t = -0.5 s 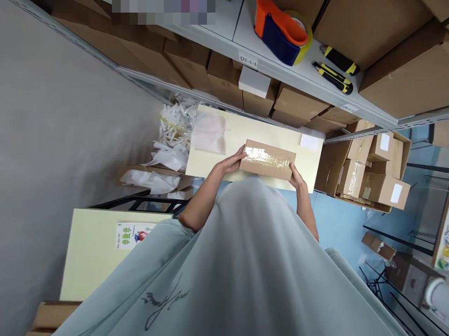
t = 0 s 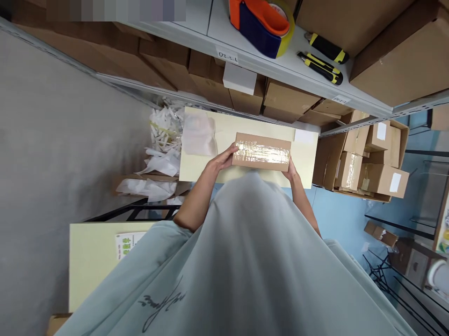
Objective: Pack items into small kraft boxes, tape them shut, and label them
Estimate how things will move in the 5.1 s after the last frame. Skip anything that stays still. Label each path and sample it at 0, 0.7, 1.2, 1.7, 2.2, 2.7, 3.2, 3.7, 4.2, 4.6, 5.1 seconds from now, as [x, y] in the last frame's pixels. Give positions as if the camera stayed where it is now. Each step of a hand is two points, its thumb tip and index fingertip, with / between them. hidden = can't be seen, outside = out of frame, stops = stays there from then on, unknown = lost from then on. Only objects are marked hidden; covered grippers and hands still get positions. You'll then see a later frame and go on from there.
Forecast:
orange and blue tape dispenser: [261, 24] [261, 24] [261, 24] [256, 16] [261, 81] [251, 147] [249, 165] [265, 166] [275, 178] [273, 159] [262, 145]
left hand: [241, 148]/[248, 146] [244, 146]/[241, 140] [244, 143]/[242, 129] [252, 52]/[257, 24] [242, 123]/[240, 113] [240, 170]/[241, 165] [232, 164]/[231, 147] [246, 174]/[244, 172] [235, 206]/[258, 208] [226, 147]/[224, 149] [227, 141]/[225, 140]
right hand: [288, 148]/[274, 153] [276, 153]/[281, 149] [274, 142]/[282, 137] [263, 46]/[266, 21] [251, 97]/[254, 90] [243, 163]/[239, 157] [244, 183]/[246, 168] [260, 183]/[261, 177] [270, 186]/[271, 184] [276, 172]/[279, 166] [265, 155]/[273, 152]

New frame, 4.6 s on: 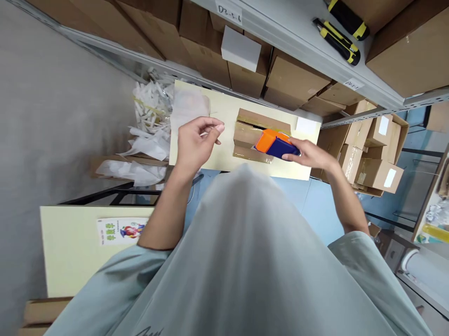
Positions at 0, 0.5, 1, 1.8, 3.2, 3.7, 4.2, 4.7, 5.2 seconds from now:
small kraft cardboard box: [260, 136] [260, 136] [260, 136] [260, 139] [253, 139] [251, 140] [259, 142] stops
orange and blue tape dispenser: [276, 145] [265, 129] [259, 132] [262, 137] [308, 148] [308, 152] [302, 123] outside outside
left hand: [226, 125]/[223, 128] [225, 121]/[223, 121] [226, 129]/[225, 129] [239, 129]/[236, 131] [236, 132]/[235, 132] [237, 133]/[233, 133] [272, 123]/[278, 111] [284, 50]/outside [240, 120]/[233, 102]
right hand: [280, 159]/[283, 154] [269, 139]/[276, 138] [258, 139]/[269, 140] [260, 145]/[269, 144] [306, 153]/[309, 154] [295, 158]/[298, 158] [300, 132]/[302, 127] outside [287, 74]/[298, 51]

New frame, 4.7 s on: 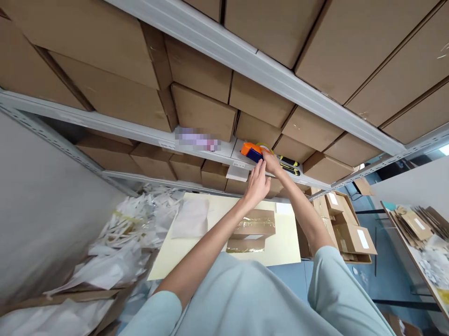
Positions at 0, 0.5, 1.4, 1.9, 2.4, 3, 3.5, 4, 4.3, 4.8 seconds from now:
small kraft cardboard box: [250, 230] [254, 227] [249, 232] [255, 211] [248, 228] [249, 226] [249, 226] [248, 231] [249, 232] [251, 229]
left hand: [269, 179]/[268, 160] [242, 213]/[236, 203] [238, 225]/[237, 222] [233, 230]/[234, 227] [231, 223]/[233, 221] [234, 225]/[230, 226] [238, 238]/[244, 227] [245, 239]/[247, 236] [242, 239]/[234, 215] [251, 251]/[236, 221]
right hand: [261, 163]/[259, 156] [270, 184]/[272, 173] [274, 223]/[273, 222] [280, 227]/[277, 229] [271, 219]/[269, 222] [279, 224]/[269, 229] [264, 229]/[260, 233] [259, 235]/[258, 226] [272, 236]/[273, 226] [265, 228]/[271, 212]

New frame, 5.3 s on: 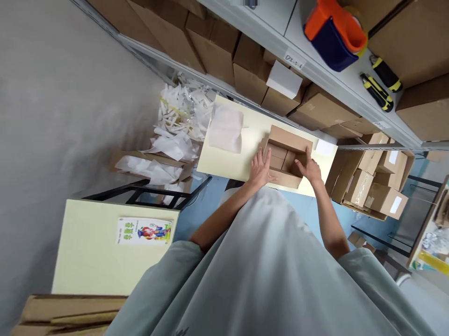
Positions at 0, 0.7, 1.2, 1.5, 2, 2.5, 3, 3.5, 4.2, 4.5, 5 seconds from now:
item wrapped in white paper: [226, 128] [227, 126] [212, 104] [292, 137] [290, 159] [278, 162] [286, 163] [286, 163] hidden hidden hidden
left hand: [277, 177]/[269, 148] [227, 139]/[218, 124] [213, 123]/[203, 113] [291, 150]/[297, 132] [287, 155]/[292, 151] [278, 156]/[277, 155] [260, 165]/[250, 147] [278, 183]/[276, 167] [267, 157]/[267, 157] [267, 152]/[269, 152] [308, 100]/[313, 96]
right hand: [297, 160]/[310, 148] [229, 127]/[243, 132] [224, 121]/[227, 117] [302, 149]/[299, 134] [298, 159]/[292, 152] [286, 158]/[283, 155] [315, 173]/[321, 166] [309, 142]/[307, 142] [301, 165]/[300, 160] [302, 165]/[302, 160] [339, 89]/[342, 74]

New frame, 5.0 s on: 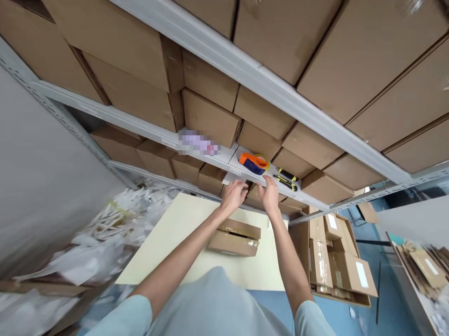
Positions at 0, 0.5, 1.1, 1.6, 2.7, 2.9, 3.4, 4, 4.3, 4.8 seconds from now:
orange and blue tape dispenser: [254, 163] [251, 161] [236, 212] [229, 223] [241, 256] [251, 247] [247, 238] [244, 238] [245, 238] [251, 242]
left hand: [244, 192]/[248, 189] [243, 180]/[247, 174] [225, 229]/[227, 222] [205, 229]/[211, 219] [209, 235]/[211, 237] [209, 230]/[208, 232] [210, 231]/[209, 231] [220, 232]/[215, 232] [223, 233]/[219, 233] [226, 233]/[218, 237]
right hand: [259, 184]/[259, 177] [250, 169]/[252, 162] [228, 222]/[230, 218] [214, 237]/[218, 229] [238, 272]/[244, 267] [249, 255]/[251, 252] [245, 242]/[250, 242] [241, 240]/[245, 242] [242, 242]/[248, 243] [251, 247]/[258, 244]

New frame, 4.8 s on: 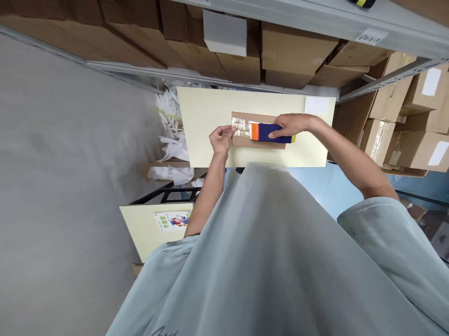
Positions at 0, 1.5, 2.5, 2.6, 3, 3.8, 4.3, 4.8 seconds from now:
small kraft cardboard box: [258, 131] [257, 131] [253, 138] [253, 138] [253, 138] [261, 130] [261, 132] [241, 122]
orange and blue tape dispenser: [272, 133] [304, 139] outside outside outside outside stops
left hand: [240, 125]/[232, 129] [233, 129]/[230, 127] [245, 10]/outside outside [222, 74]/[221, 41] [252, 129]/[241, 123] [237, 129]/[238, 124] [217, 139]/[219, 131]
right hand: [270, 140]/[281, 135] [303, 143]/[306, 143] outside outside outside [273, 132]/[290, 128] [285, 130]/[284, 133] [269, 142]/[266, 140]

